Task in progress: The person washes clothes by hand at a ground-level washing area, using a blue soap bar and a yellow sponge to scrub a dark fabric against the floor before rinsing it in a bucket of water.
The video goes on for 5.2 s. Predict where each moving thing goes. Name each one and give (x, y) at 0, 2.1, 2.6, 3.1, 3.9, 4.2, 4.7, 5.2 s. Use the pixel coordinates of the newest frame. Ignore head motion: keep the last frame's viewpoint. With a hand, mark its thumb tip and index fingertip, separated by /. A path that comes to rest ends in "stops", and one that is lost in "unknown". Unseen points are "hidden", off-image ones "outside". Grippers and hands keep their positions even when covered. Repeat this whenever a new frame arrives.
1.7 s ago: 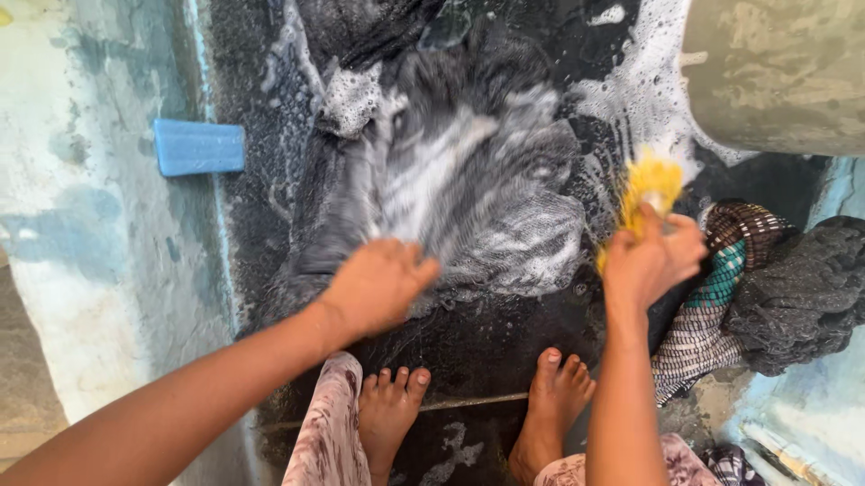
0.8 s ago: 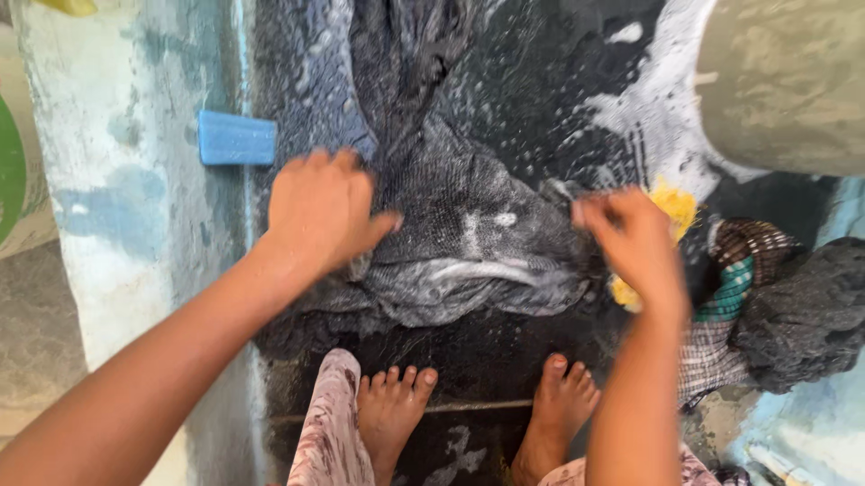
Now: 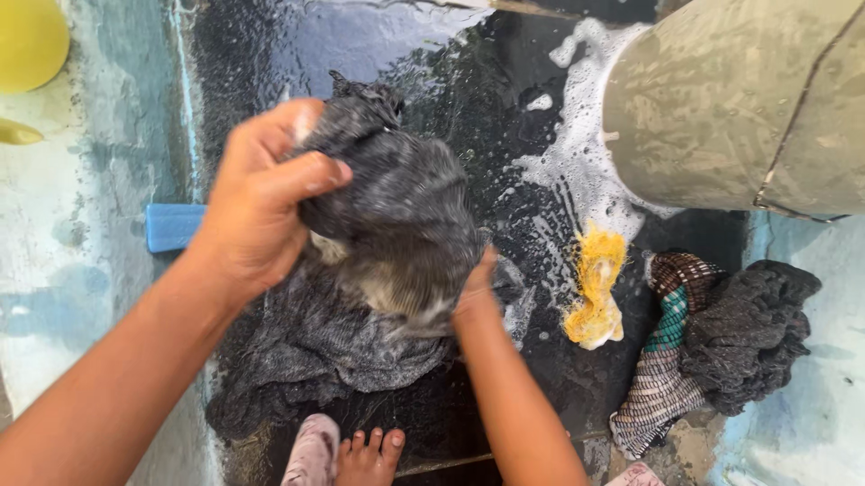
dark grey knit cloth: (378, 257) (395, 218) (389, 206) (390, 199) (395, 210) (396, 212) (376, 210) (377, 217)
yellow mesh sponge: (596, 286) (596, 286) (596, 286) (596, 286) (596, 286) (611, 266) (344, 287) (306, 292)
left hand: (336, 172)/(333, 146) (407, 163)/(396, 84) (384, 126)/(349, 88) (390, 119)/(366, 81) (393, 271)/(386, 213) (407, 321)/(402, 269) (384, 349)/(361, 348) (374, 363)/(361, 356)
right hand: (455, 233)/(452, 215) (486, 113)/(494, 102) (506, 138)/(530, 99) (535, 151)/(544, 155) (578, 331)/(590, 332) (603, 281)/(634, 243) (407, 274)/(387, 258) (347, 305)/(339, 295)

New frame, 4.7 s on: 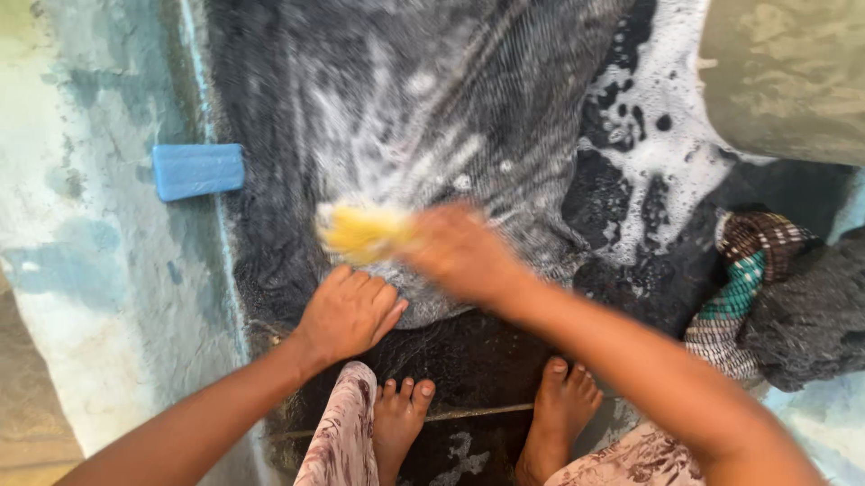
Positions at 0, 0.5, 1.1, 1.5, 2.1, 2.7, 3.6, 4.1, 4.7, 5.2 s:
dark grey knit cloth: (406, 149) (408, 156) (405, 187) (407, 172) (447, 175) (430, 186) (480, 168) (477, 157) (448, 164) (449, 179)
yellow mesh sponge: (372, 232) (327, 234) (455, 140) (561, 79) (695, 186) (597, 50) (305, 141) (311, 91) (611, 0) (611, 56)
left hand: (405, 300)/(381, 297) (395, 313)/(382, 305) (390, 315)/(372, 314) (357, 249)/(329, 225) (355, 248)/(347, 226) (370, 284)/(349, 266) (338, 318)/(340, 304) (344, 325)/(340, 311) (370, 215)/(387, 173) (344, 294)/(344, 278)
right hand: (435, 223)/(415, 204) (368, 251)/(359, 239) (489, 173)/(487, 169) (533, 131)/(561, 82) (655, 223)/(682, 188) (570, 105)/(574, 69) (380, 159)/(344, 149) (364, 121)/(367, 100) (573, 56)/(598, 22) (600, 108)/(608, 77)

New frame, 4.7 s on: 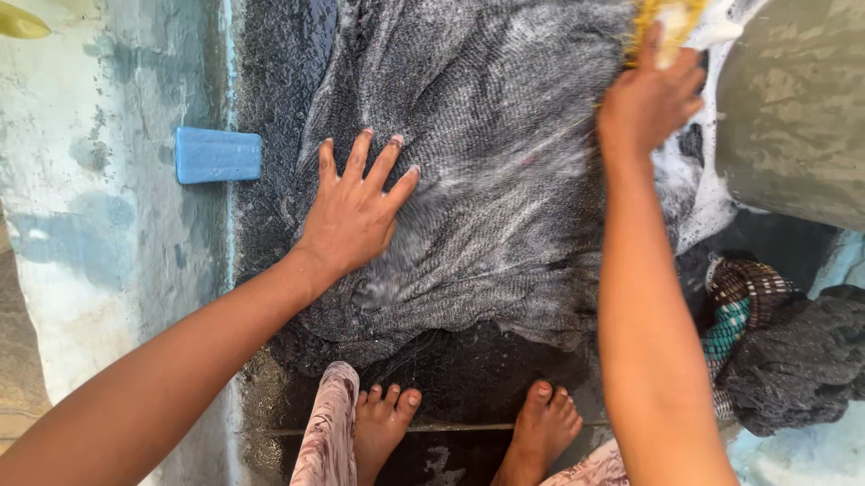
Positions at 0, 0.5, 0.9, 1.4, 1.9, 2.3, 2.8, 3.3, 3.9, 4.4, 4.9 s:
dark grey knit cloth: (473, 169) (474, 185) (467, 204) (506, 165) (520, 171) (522, 185) (490, 181) (456, 201) (454, 228) (457, 218) (454, 220)
yellow mesh sponge: (665, 27) (658, 84) (446, 123) (353, 175) (329, 195) (366, 105) (313, 109) (525, 79) (410, 94) (502, 36) (584, 43)
left hand: (388, 211)/(411, 171) (353, 289)/(355, 273) (369, 282)/(391, 249) (370, 274)/(364, 247) (394, 332)/(393, 305) (342, 248)/(353, 210) (356, 234)/(367, 207) (382, 246)/(367, 203) (359, 246)/(364, 204) (378, 258)/(361, 211) (356, 214)/(322, 212)
right hand: (612, 76)/(641, 45) (630, 132)/(643, 101) (495, 147)/(485, 142) (419, 170)/(397, 160) (388, 188)/(381, 191) (425, 135)/(410, 124) (389, 142)/(351, 122) (532, 135)/(521, 115) (459, 153)/(438, 134) (507, 89)/(505, 43) (572, 87)/(580, 33)

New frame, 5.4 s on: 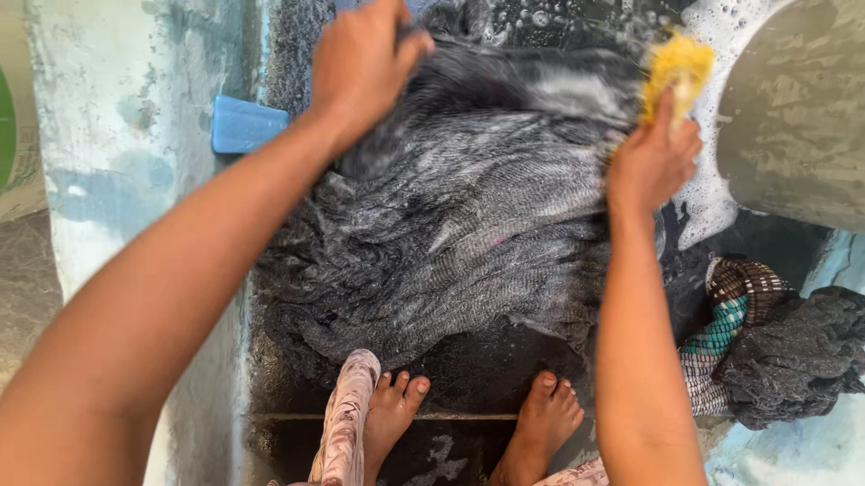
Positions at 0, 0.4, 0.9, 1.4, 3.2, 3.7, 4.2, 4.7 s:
dark grey knit cloth: (466, 203) (454, 238) (458, 238) (474, 260) (565, 149) (509, 133) (493, 159) (489, 179)
yellow mesh sponge: (673, 81) (453, 94) (452, 110) (423, 141) (693, 284) stops
left hand: (427, 42)/(397, 30) (407, 220)/(397, 210) (402, 247)/(391, 238) (400, 290)/(405, 232) (510, 35)/(502, 31) (467, 9)/outside (550, 71)/(516, 81) (573, 48)/outside
right hand: (638, 123)/(664, 84) (482, 174)/(473, 140) (475, 167)/(461, 142) (472, 171)/(457, 145) (720, 128)/(703, 130) (589, 135)/(617, 115) (549, 78)/(546, 81) (587, 84)/(589, 59)

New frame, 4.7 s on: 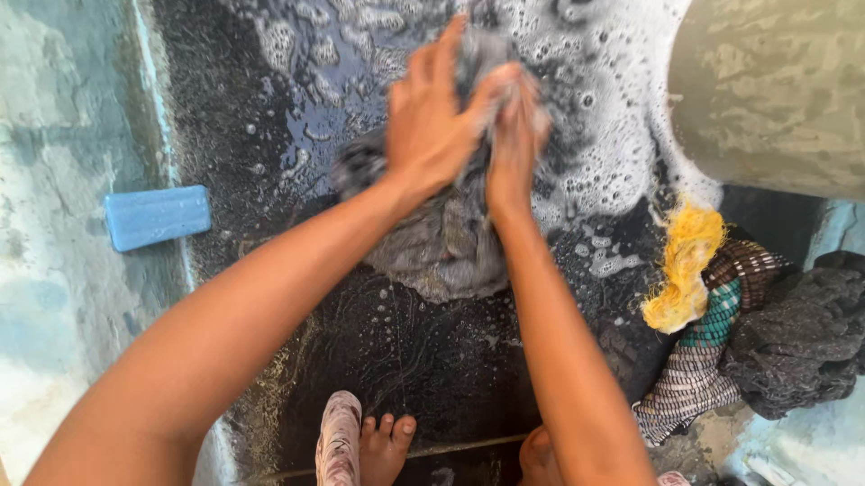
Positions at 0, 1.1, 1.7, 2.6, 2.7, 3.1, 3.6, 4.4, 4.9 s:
dark grey knit cloth: (439, 209) (471, 174) (467, 173) (430, 182) (428, 208) (446, 194) (446, 201) (437, 236) (459, 207)
left hand: (492, 66)/(442, 13) (514, 75)/(486, 67) (459, 134)/(422, 97) (436, 95)/(388, 78) (468, 92)/(421, 81) (455, 125)/(443, 136) (488, 97)/(463, 42) (452, 148)/(403, 130) (480, 142)/(463, 143)
right hand: (515, 99)/(520, 67) (544, 117)/(537, 102) (503, 145)/(549, 106) (503, 131)/(514, 128) (475, 124)/(484, 116) (476, 119)/(468, 138) (501, 118)/(486, 106) (486, 156)/(492, 144) (505, 156)/(507, 139)

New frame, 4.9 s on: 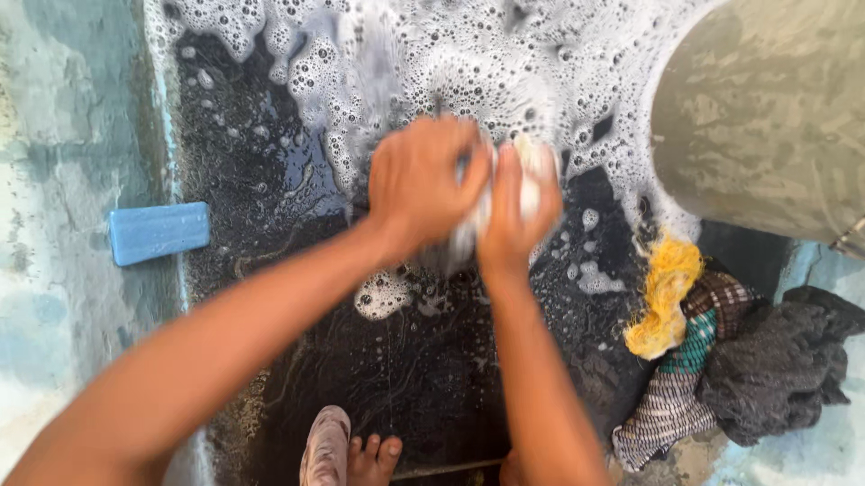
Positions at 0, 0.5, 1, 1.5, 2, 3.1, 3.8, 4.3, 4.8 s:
dark grey knit cloth: (459, 223) (455, 198) (445, 190) (466, 208) (447, 218) (439, 229) (427, 237) (424, 244) (409, 195)
left hand: (483, 162)/(467, 162) (460, 128)/(433, 117) (435, 191)/(425, 166) (462, 168)/(448, 163) (445, 174)/(420, 150) (472, 146)/(450, 105) (450, 166)/(435, 150) (428, 284)/(421, 229) (430, 148)/(403, 140)
right hand: (506, 176)/(509, 159) (493, 146)/(471, 141) (494, 183)/(494, 159) (524, 182)/(498, 182) (502, 169)/(474, 186) (464, 170)/(457, 151) (454, 182)/(462, 166) (420, 287)/(448, 246) (430, 174)/(442, 149)

